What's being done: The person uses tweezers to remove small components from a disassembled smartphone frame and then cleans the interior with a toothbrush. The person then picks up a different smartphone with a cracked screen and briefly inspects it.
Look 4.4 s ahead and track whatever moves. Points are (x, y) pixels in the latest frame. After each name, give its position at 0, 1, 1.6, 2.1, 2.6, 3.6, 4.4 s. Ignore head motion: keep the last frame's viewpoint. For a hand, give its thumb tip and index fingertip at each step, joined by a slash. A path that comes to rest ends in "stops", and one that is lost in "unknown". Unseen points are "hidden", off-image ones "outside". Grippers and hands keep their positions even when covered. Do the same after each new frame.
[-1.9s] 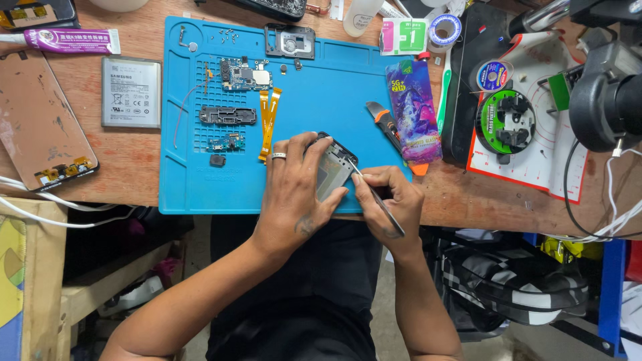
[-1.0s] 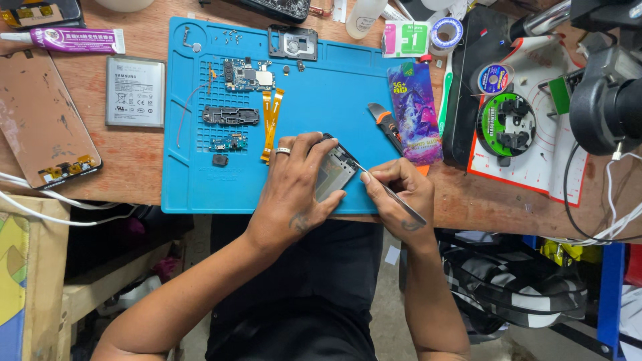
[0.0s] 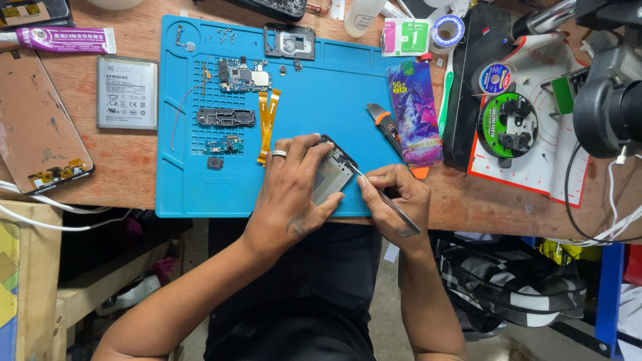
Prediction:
smartphone frame with grey metal plate: (317, 179) (318, 182) (318, 182) (318, 180) (316, 179) (313, 198) (312, 202)
metal tweezers: (389, 202) (389, 203) (385, 203) (396, 210) (388, 205) (400, 193) (410, 195)
left hand: (339, 199)/(327, 145) (338, 198)/(327, 145) (340, 199)/(327, 146) (339, 198)/(327, 144) (338, 197)/(327, 144) (354, 166)/(354, 165) (357, 146)/(351, 144)
right hand: (363, 180)/(374, 185) (363, 180)/(372, 185) (361, 180)/(370, 185) (372, 187)/(382, 192) (364, 181)/(376, 188) (378, 174)/(392, 171) (390, 174)/(402, 173)

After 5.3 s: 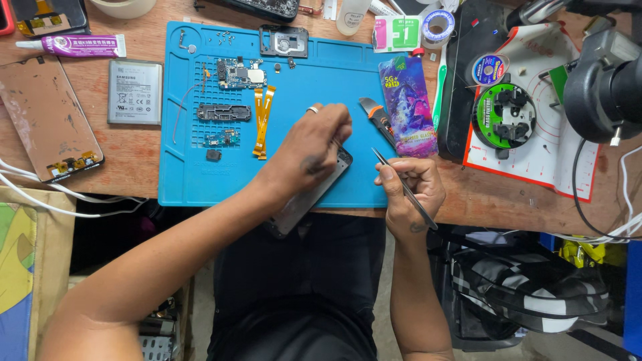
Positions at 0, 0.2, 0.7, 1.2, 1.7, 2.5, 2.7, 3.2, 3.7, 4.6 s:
smartphone frame with grey metal plate: (308, 192) (307, 189) (302, 176) (302, 186) stops
metal tweezers: (404, 189) (397, 189) (378, 190) (380, 207) (378, 204) (366, 194) (377, 208) (375, 201) (373, 205) (372, 198)
left hand: (344, 132)/(342, 129) (339, 107)/(321, 126) (335, 198)/(319, 140) (334, 201)/(321, 154) stops
right hand: (385, 168)/(396, 166) (375, 169)/(387, 167) (360, 181)/(368, 168) (363, 185)/(367, 184) (364, 184)/(367, 185) (350, 172)/(356, 170) (364, 190)/(369, 191) (361, 184)/(366, 183) (358, 187)/(364, 188) (355, 179)/(361, 179)

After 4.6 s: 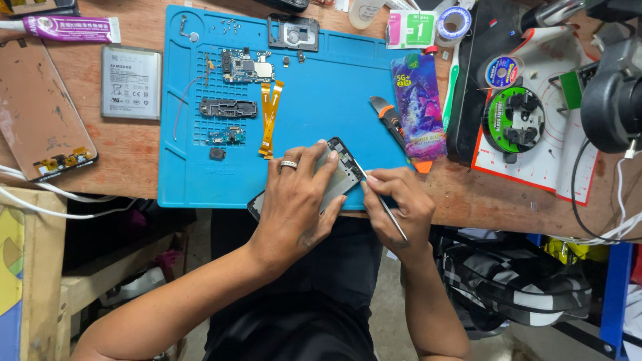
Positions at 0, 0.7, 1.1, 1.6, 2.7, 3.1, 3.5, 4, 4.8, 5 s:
metal tweezers: (381, 201) (367, 187) (391, 204) (398, 206) (392, 206) (390, 205) (386, 202) (381, 193) (372, 175) (378, 168)
left hand: (340, 200)/(330, 155) (341, 201)/(331, 155) (342, 203)/(331, 157) (344, 189)/(334, 152) (347, 220)/(341, 176) (341, 203)/(334, 165) stops
right hand: (364, 181)/(370, 181) (351, 169)/(356, 167) (373, 187)/(378, 184) (380, 195)/(386, 189) (374, 190)/(382, 187) (371, 189)/(379, 188) (367, 186)/(375, 187) (364, 179)/(369, 178) (355, 163)/(359, 159) (356, 157)/(359, 151)

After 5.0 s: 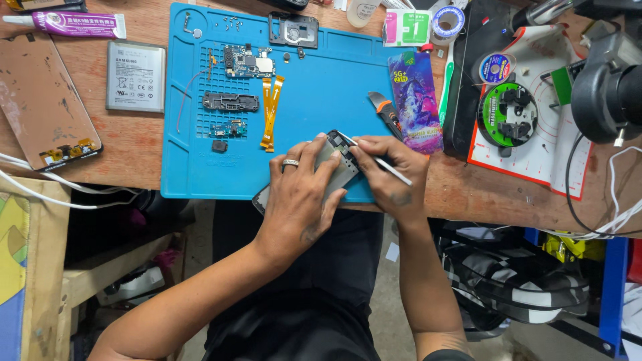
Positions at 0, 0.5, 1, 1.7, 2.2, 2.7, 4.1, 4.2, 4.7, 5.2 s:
smartphone frame with grey metal plate: (307, 178) (309, 180) (307, 180) (314, 186) (316, 186) (315, 192) (316, 188) (316, 187) (312, 180) (317, 192)
metal tweezers: (376, 159) (400, 172) (440, 199) (401, 187) (399, 183) (396, 182) (389, 184) (391, 181) (396, 176) (402, 182)
left hand: (341, 193)/(335, 154) (343, 173)/(338, 135) (375, 242)/(338, 247) (342, 148)/(350, 144) (350, 151)/(351, 152) (338, 149)/(345, 141) (324, 234)/(308, 167) (319, 228)/(305, 165) (315, 220)/(300, 152) (317, 239)/(315, 167)
right hand: (355, 149)/(358, 143) (381, 164)/(383, 161) (418, 187)/(423, 181) (382, 174)/(392, 170) (381, 173)/(389, 165) (379, 173)/(386, 166) (370, 173)/(373, 168) (371, 170)/(374, 165) (375, 170)/(381, 161) (374, 181)/(377, 167)

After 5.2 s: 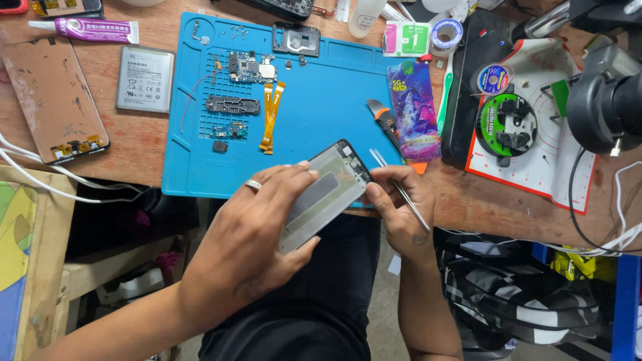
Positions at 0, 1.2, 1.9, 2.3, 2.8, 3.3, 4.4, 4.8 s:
smartphone frame with grey metal plate: (313, 196) (282, 188) stops
metal tweezers: (400, 191) (367, 226) (358, 225) (359, 225) (359, 223) (355, 222) (354, 220) (355, 215)
left hand: (311, 241)/(311, 171) (317, 202)/(305, 151) (318, 203)/(303, 150) (319, 205)/(303, 151) (320, 204)/(305, 150) (320, 203)/(302, 149) stops
right hand: (373, 189)/(376, 176) (351, 204)/(359, 199) (343, 204)/(351, 210) (344, 203)/(354, 211) (343, 200)/(353, 207) (341, 200)/(351, 209) (339, 201)/(347, 205) (339, 195)/(348, 198)

